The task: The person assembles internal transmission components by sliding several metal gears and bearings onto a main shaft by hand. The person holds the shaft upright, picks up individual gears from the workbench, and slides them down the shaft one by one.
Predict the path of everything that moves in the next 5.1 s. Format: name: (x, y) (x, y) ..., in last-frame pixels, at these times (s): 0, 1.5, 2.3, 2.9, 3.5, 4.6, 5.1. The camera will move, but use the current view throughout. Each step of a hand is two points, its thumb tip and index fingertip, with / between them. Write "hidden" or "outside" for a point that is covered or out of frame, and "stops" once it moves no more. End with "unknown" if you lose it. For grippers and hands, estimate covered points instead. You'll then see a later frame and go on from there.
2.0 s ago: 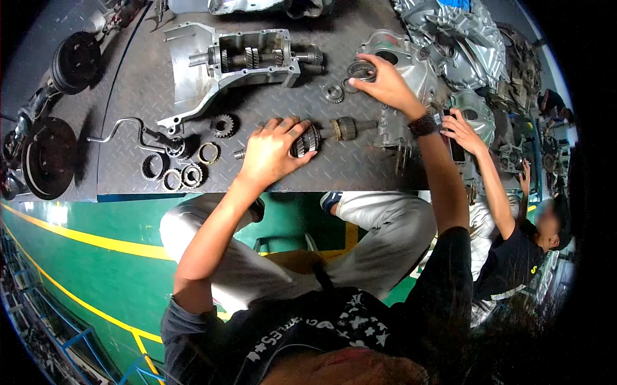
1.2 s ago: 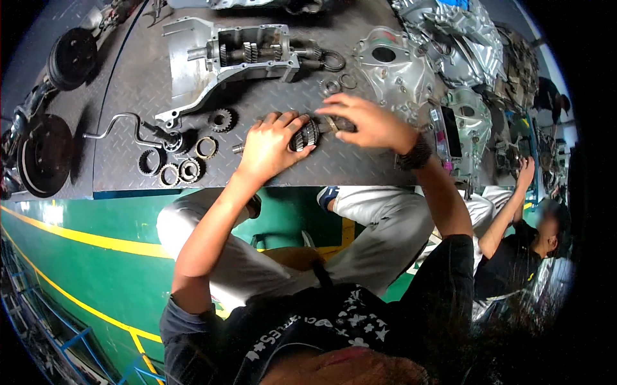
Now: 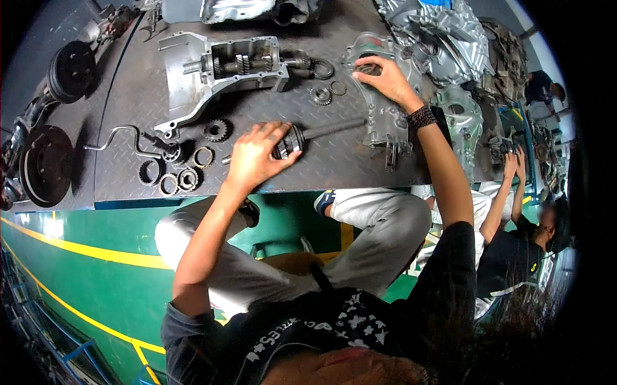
long steel main shaft: (307, 135) (309, 134) (301, 137) (297, 146) (295, 147) (297, 144) (311, 141)
small dark helical gear: (370, 68) (358, 96) stops
brass synchronizer ring: (362, 69) (332, 85) stops
small steel gear: hidden hidden (354, 129) (303, 104) stops
large helical gear: (294, 141) (296, 140) (285, 142) (282, 151) (284, 147) (335, 137) (332, 138)
left hand: (295, 152)/(287, 126) (299, 151)/(291, 125) (285, 161)/(281, 125) (279, 167)/(282, 132) (282, 165)/(274, 129) stops
right hand: (355, 76)/(358, 66) (358, 96)/(357, 79) (351, 140)/(341, 114) (300, 120)/(294, 91) (295, 163)/(282, 121) (339, 157)/(328, 115) (378, 141)/(367, 118)

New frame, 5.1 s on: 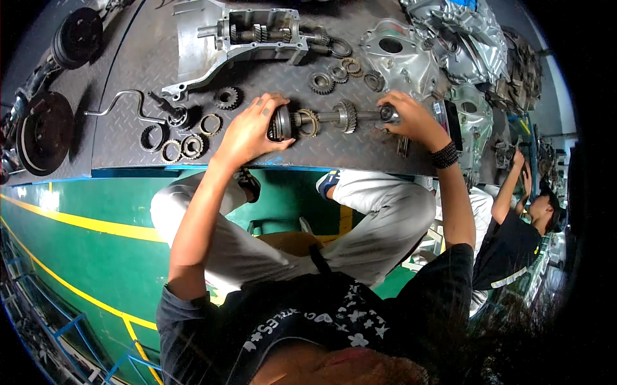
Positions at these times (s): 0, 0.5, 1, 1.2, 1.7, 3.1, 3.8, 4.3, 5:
long steel main shaft: (324, 117) (323, 118) (322, 118) (321, 118) (308, 119) (311, 116) (309, 117) (303, 120) (298, 121)
large helical gear: (346, 116) (346, 119) (363, 118) (379, 118) (372, 75) (283, 84) stops
small ball bearing: (388, 114) (359, 95) (353, 97) stops
brass synchronizer ring: (308, 122) (308, 123) (309, 122) (308, 123) (298, 123) (384, 100) (360, 57) (349, 66) (349, 66)
left hand: (289, 138)/(285, 103) (287, 138)/(285, 103) (288, 139)/(285, 103) (287, 139)/(283, 102) (287, 140)/(282, 102) (288, 140)/(280, 102) (286, 140)/(278, 102) (292, 144)/(286, 100) (273, 138)/(269, 104)
right hand: (389, 126)/(381, 102) (356, 101)/(355, 81) (360, 133)/(348, 104) (379, 132)/(368, 102) (369, 92)/(366, 57) (382, 112)/(381, 83) (340, 59)/(353, 48) (319, 137)/(312, 103) (286, 139)/(276, 97)

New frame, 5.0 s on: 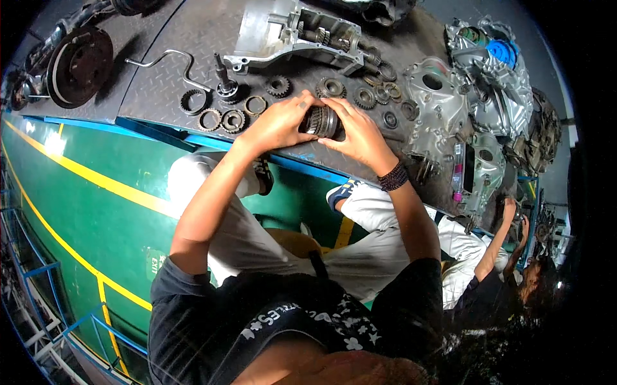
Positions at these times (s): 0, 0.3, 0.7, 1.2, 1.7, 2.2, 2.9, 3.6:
long steel main shaft: (341, 126) (341, 125) (342, 126) (338, 126) (359, 124) (351, 101) (352, 104) (372, 91)
grooved synchronizer sleeve: (330, 122) (328, 121) (327, 122) (325, 121) (351, 112) (363, 111) (363, 116) hidden
medium helical gear: (313, 120) (308, 119) (306, 120) (300, 120) (320, 98) (345, 81) (344, 79) hidden
left hand: (313, 135)/(319, 103) (309, 136)/(312, 103) (307, 135)/(312, 104) (302, 134)/(309, 103) (317, 121)/(328, 65) (328, 64)/(342, 60) (329, 51)/(349, 61) (408, 92)/(395, 77)
right hand: (325, 140)/(328, 99) (325, 139)/(326, 100) (328, 146)/(334, 99) (344, 133)/(349, 124) (354, 130)/(359, 123) (350, 118)/(344, 112) (369, 112)/(355, 117) (378, 106)/(359, 88)

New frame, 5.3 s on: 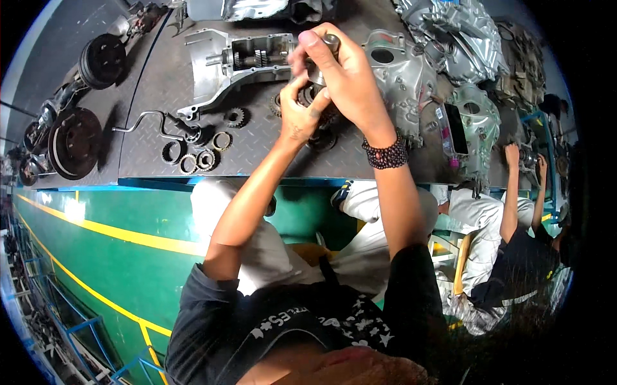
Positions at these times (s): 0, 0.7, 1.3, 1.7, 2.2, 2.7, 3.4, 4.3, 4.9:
long steel main shaft: (322, 72) (323, 89) (354, 73) (432, 115) (432, 190) (419, 188) (319, 166) (255, 195) (255, 198)
grooved synchronizer sleeve: (321, 139) (321, 139) (318, 133) (324, 136) (357, 133) (361, 132) hidden (352, 134) (352, 134)
medium helical gear: (313, 98) (322, 129) (319, 125) (324, 127) (356, 126) (360, 126) hidden (365, 127) (365, 127)
left hand: (332, 89)/(325, 82) (303, 101)/(321, 112) (338, 143)/(315, 102) (333, 151)/(318, 106) (368, 142)/(354, 109) (372, 145)/(357, 105) (339, 181)/(331, 180) (270, 206)/(271, 215) (269, 210)/(270, 214)
right hand: (309, 40)/(295, 43) (315, 21)/(323, 50) outside/(407, 17) (519, 71)/(503, 75) (521, 159)/(499, 162) (503, 160)/(481, 163) (321, 145)/(308, 147) (220, 161)/(214, 151) (225, 170)/(219, 157)

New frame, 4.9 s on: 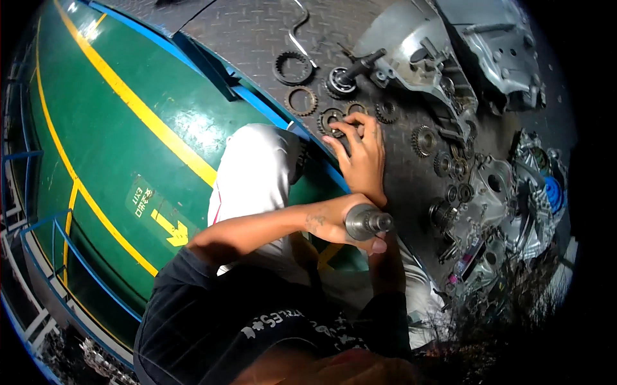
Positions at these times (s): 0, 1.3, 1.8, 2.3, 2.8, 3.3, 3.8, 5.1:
long steel main shaft: (366, 222) (364, 212) (370, 201) (371, 192) (378, 201) (380, 199) (385, 202) (401, 240)
medium helical gear: (446, 216) (446, 216) (446, 216) (446, 216) (446, 216) (446, 216) (446, 216) (423, 192)
needle roller bearing: hidden (384, 109) (389, 108) (439, 149) (422, 214) (394, 208) (385, 209) (406, 240)
left hand: (379, 253)/(368, 249) (388, 237)/(371, 238) (396, 225)/(377, 227) (397, 213)/(381, 215) (397, 218)/(393, 211) (385, 221)/(392, 212) (397, 223)/(387, 223) (422, 264)/(401, 258)
right hand: (330, 142)/(338, 125) (390, 127)/(397, 113) (386, 119)/(391, 92) (450, 153)/(438, 131) (410, 215)/(426, 187) (379, 221)/(388, 202) (395, 210)/(401, 185) (407, 197)/(423, 170)

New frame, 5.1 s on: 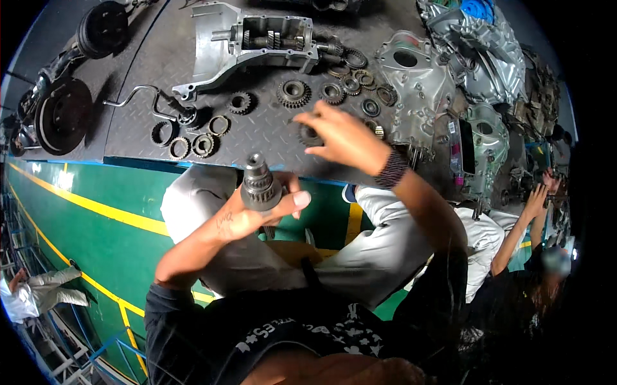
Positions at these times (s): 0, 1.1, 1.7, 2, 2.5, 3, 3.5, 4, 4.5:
long steel main shaft: (260, 190) (236, 197) (238, 192) (235, 192) stops
grooved synchronizer sleeve: (364, 136) (364, 136) (364, 136) (364, 136) (364, 136) (364, 136) (364, 136) (364, 136) (352, 148)
splined synchronizer hub: (374, 130) hidden (372, 132) (393, 116) (369, 107) (366, 106) (369, 85) (377, 81) (367, 104)
medium helical gear: (311, 133) (296, 125) stops
needle roller bearing: (259, 187) (240, 197) (242, 193) (237, 193) stops
left hand: (308, 196)/(292, 205) (290, 201)/(275, 216) (290, 197)/(276, 213) (287, 198)/(270, 213) (285, 195)/(270, 211) stops
right hand: (315, 148)/(304, 116) (333, 131)/(335, 105) (370, 147)/(366, 112) (382, 131)/(376, 94) (379, 111)/(362, 93) (378, 80)/(349, 88) (372, 82)/(365, 70) (361, 83)/(380, 65) (347, 164)/(339, 129)

